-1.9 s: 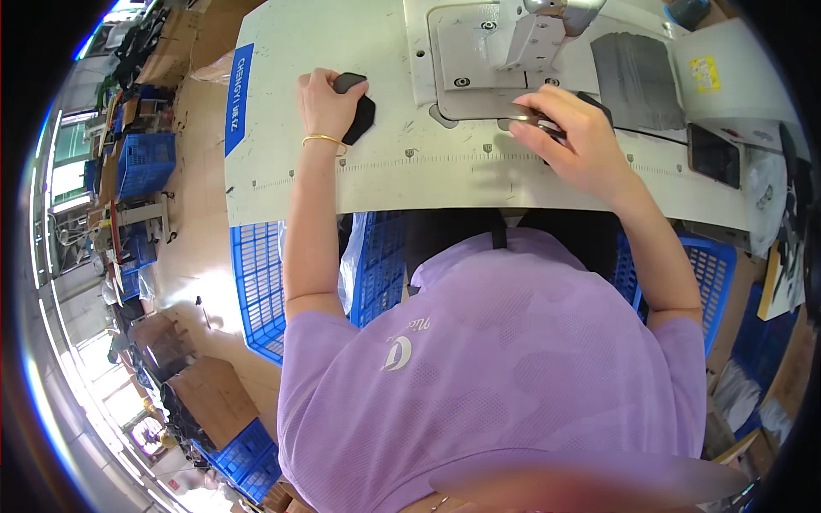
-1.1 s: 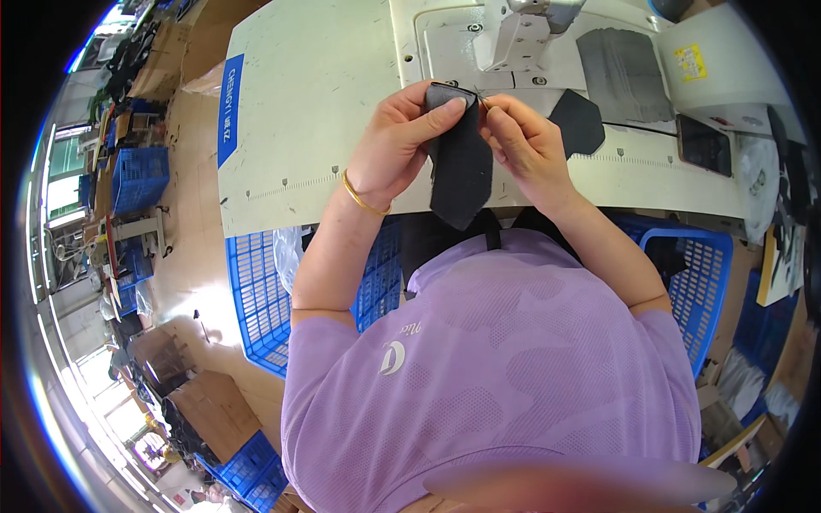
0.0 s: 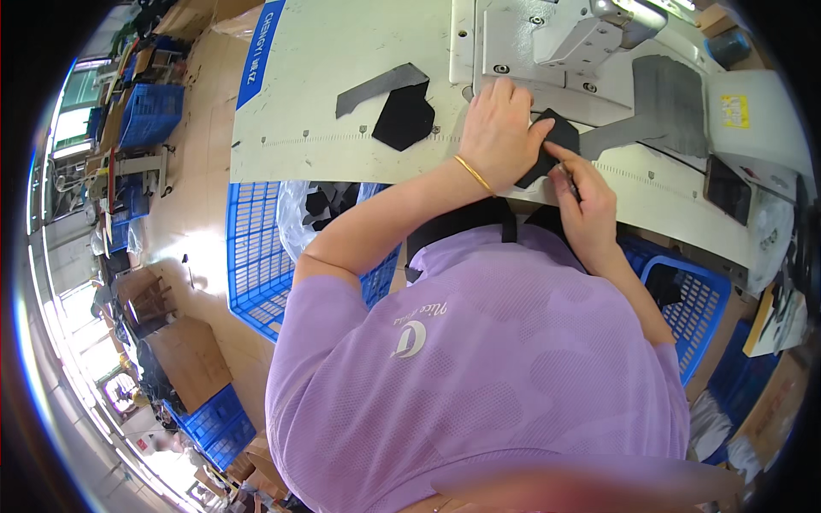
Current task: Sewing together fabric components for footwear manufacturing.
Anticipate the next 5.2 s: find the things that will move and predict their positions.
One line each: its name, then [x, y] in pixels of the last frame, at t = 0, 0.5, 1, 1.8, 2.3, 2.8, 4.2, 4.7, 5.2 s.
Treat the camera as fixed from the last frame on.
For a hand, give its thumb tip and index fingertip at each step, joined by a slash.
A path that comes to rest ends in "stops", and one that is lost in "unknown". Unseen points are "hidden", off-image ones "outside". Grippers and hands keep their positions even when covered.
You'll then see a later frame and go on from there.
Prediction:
metal thread snips: [571, 182] [646, 118] [668, 171] [581, 200] [553, 264] [604, 116] [615, 123] [626, 101] [614, 83]
black fabric piece: [549, 142] [556, 140] [540, 122] [529, 120] [523, 119] [548, 149] [550, 161] [543, 168] [539, 146]
gray fabric strip: [613, 133] [613, 133] [531, 196] [540, 152] [515, 220] [511, 140] [473, 101] [514, 89] [497, 58]
left hand: [546, 126]/[531, 103] [549, 135]/[536, 112] [523, 93]/[520, 89] [518, 98]/[480, 117] [506, 74]/[506, 75] [546, 116]/[544, 96] [548, 96]/[548, 95] [564, 96]/[561, 96] [551, 74]/[541, 78]
right hand: [558, 175]/[556, 162] [642, 123]/[655, 120] [627, 168]/[617, 151] [587, 180]/[589, 163] [556, 227]/[551, 216] [571, 119]/[576, 127] [585, 112]/[586, 116] [594, 94]/[587, 97] [577, 79]/[576, 74]

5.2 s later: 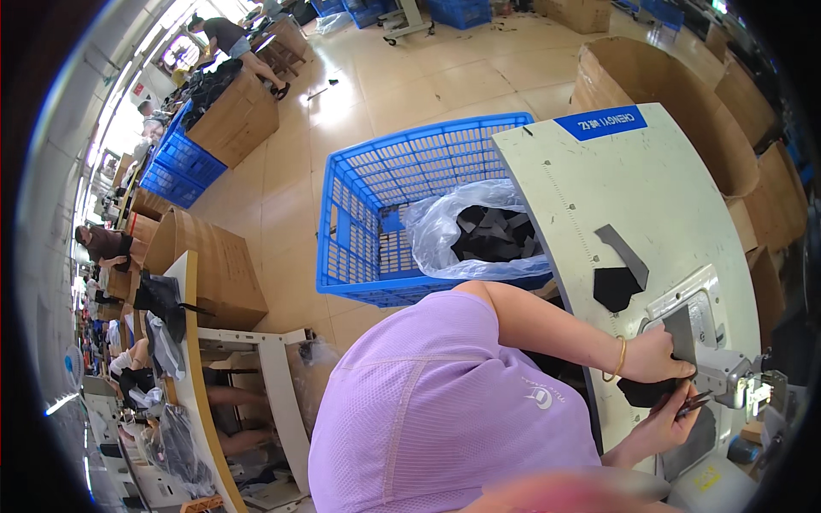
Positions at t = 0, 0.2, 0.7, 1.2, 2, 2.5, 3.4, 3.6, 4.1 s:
metal thread snips: [693, 404] [686, 411] [688, 421] [683, 417] [728, 406] [729, 403] [729, 401] [729, 403] [722, 398]
black fabric piece: [647, 389] [642, 394] [643, 378] [644, 383] [700, 360] [704, 354] [708, 344] [711, 344] [718, 339]
gray fabric strip: [680, 333] [679, 339] [675, 330] [681, 333] [741, 323] [745, 320] [750, 321] [752, 318] [752, 300]
left hand: [687, 371]/[679, 365] [684, 375]/[682, 366] [692, 367]/[691, 364] [696, 371]/[692, 369] [740, 362]/[738, 360] [742, 359]/[740, 358] [737, 359]/[735, 358] [740, 355]/[740, 356] [746, 345]/[752, 345]
right hand: [686, 384]/[687, 381] [684, 388]/[683, 386] [690, 407]/[678, 397] [683, 399]/[673, 398] [727, 387]/[717, 384] [729, 385]/[718, 382] [728, 383]/[713, 383] [728, 384]/[718, 379] [721, 382]/[713, 376]

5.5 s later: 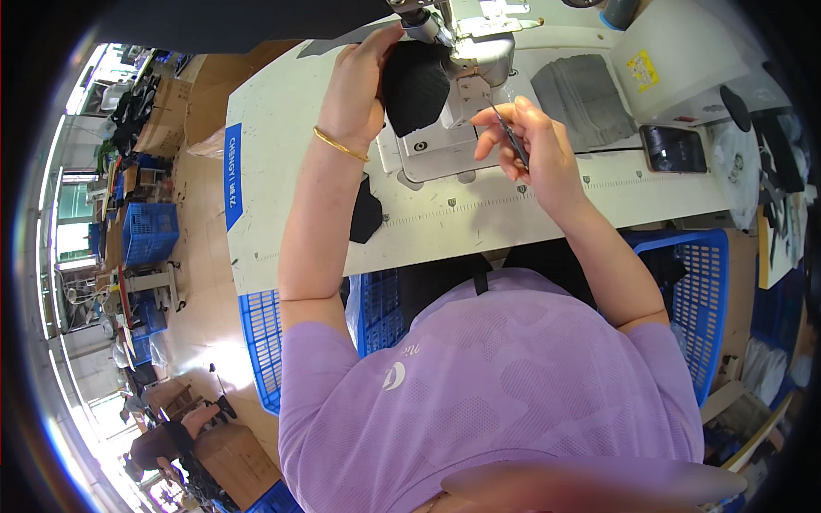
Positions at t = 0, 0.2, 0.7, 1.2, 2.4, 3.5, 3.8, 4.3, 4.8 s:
metal thread snips: [512, 137] [495, 132] [430, 157] [466, 167] [446, 186] [553, 166] [571, 185] [592, 193] [612, 200]
black fabric piece: [414, 87] [409, 88] [388, 193] [364, 207] hidden hidden hidden hidden hidden
gray fabric strip: [349, 37] [339, 40] [322, 163] [331, 182] hidden hidden hidden hidden hidden
left hand: [394, 34]/[410, 31] [402, 38]/[408, 30] [371, 149]/[367, 146] [322, 186]/[299, 170] [348, 285]/[335, 279] [369, 312]/[358, 317] [371, 303]/[353, 307] [452, 282]/[450, 232] [476, 253]/[487, 236]
right hand: [518, 102]/[479, 128] [509, 113]/[476, 131] [428, 172]/[451, 163] [460, 178]/[474, 164] [448, 199]/[451, 182] [550, 172]/[554, 151] [567, 186]/[571, 164] [507, 260]/[492, 246] [603, 205]/[614, 185]

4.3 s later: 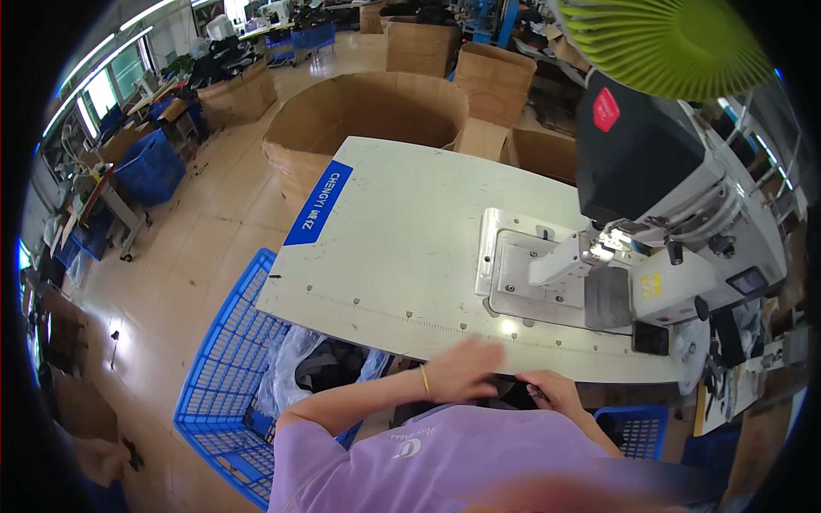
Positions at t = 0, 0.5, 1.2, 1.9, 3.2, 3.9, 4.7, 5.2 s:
metal thread snips: [594, 357] [604, 364] [620, 356] [622, 356] stops
stack of black fabric pieces: hidden hidden hidden hidden [585, 434] [583, 428] [618, 463] [657, 471]
left hand: [491, 393]/[506, 355] [522, 374]/[530, 366] [574, 386]/[578, 380] [578, 384]/[580, 379] [589, 390]/[592, 383] [595, 399]/[593, 386] [594, 394]/[601, 391] [595, 421]/[612, 406]
right hand: [534, 387]/[531, 373] [597, 367]/[608, 354] [615, 361]/[626, 348] [618, 361]/[632, 347] [572, 458]/[568, 467] [594, 413]/[592, 435] [615, 463]/[617, 464] [659, 475]/[664, 476]

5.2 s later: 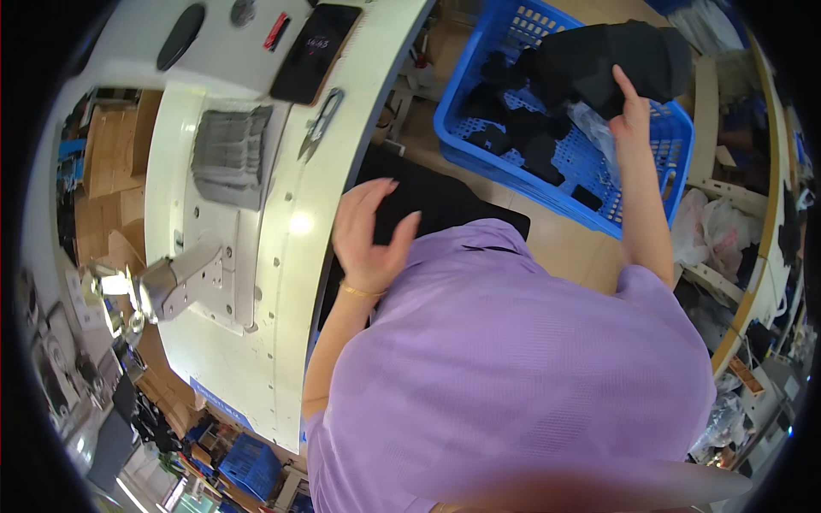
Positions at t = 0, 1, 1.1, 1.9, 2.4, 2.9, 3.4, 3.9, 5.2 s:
metal thread snips: [321, 123] [321, 123] [321, 123] [321, 123] [321, 123] [321, 123] [321, 123] [336, 120] [202, 172]
stack of black fabric pieces: [605, 64] [243, 322] [248, 325] [265, 320] [265, 300] stops
black fabric piece: hidden [258, 392] [257, 390] [238, 416] [239, 375] [232, 393] [235, 342] [265, 313] [255, 347]
left hand: [410, 212]/[390, 183] [262, 394]/[266, 378] [261, 390]/[265, 381] [243, 425]/[241, 417] [241, 373]/[238, 368] [243, 407]/[219, 404] [231, 353]/[230, 342] [258, 318]/[259, 319] [230, 340]/[229, 335]
right hand: [614, 67]/[623, 56] [261, 325]/[259, 330] [271, 325]/[274, 330] [276, 345]/[256, 350] [200, 375]/[205, 372] [396, 243]/[379, 223] [266, 359]/[258, 349] [352, 112]/[330, 110] [205, 172]/[188, 177]

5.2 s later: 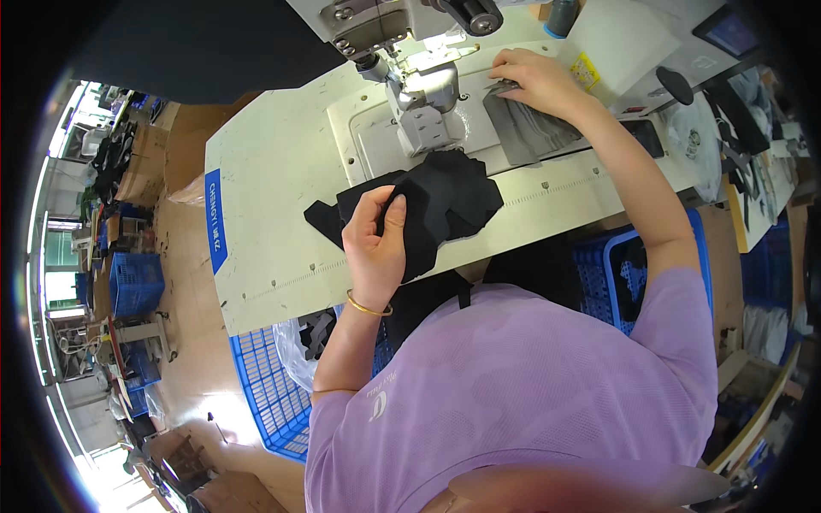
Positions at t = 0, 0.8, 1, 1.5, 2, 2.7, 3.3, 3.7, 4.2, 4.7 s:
metal thread snips: [505, 87] [501, 112] [492, 108] [503, 112] [516, 125] [492, 130] [478, 171] [482, 174] [489, 179] [495, 182]
black fabric piece: [410, 231] [410, 225] [415, 225] [409, 221] [413, 226] [426, 237] [432, 224] [441, 220] [442, 221] [437, 209]
gray fabric strip: hidden [520, 137] [511, 140] [510, 157] [512, 162] [407, 207] [364, 198] [370, 203] [370, 196] [370, 188]
left hand: [398, 198]/[397, 193] [399, 187]/[393, 184] [396, 192]/[395, 186] [389, 190]/[388, 187] [400, 188]/[396, 187] [412, 183]/[407, 174] [405, 172]/[408, 162] [406, 165]/[414, 165] [418, 164]/[418, 161] [415, 158]/[415, 155]
right hand: [506, 90]/[494, 75] [507, 104]/[495, 95] [501, 101]/[495, 92] [515, 109]/[508, 101] [517, 128]/[521, 117] [435, 169]/[436, 156] [442, 170]/[445, 159] [443, 177]/[447, 174] [447, 177]/[452, 175] [455, 179]/[451, 178]

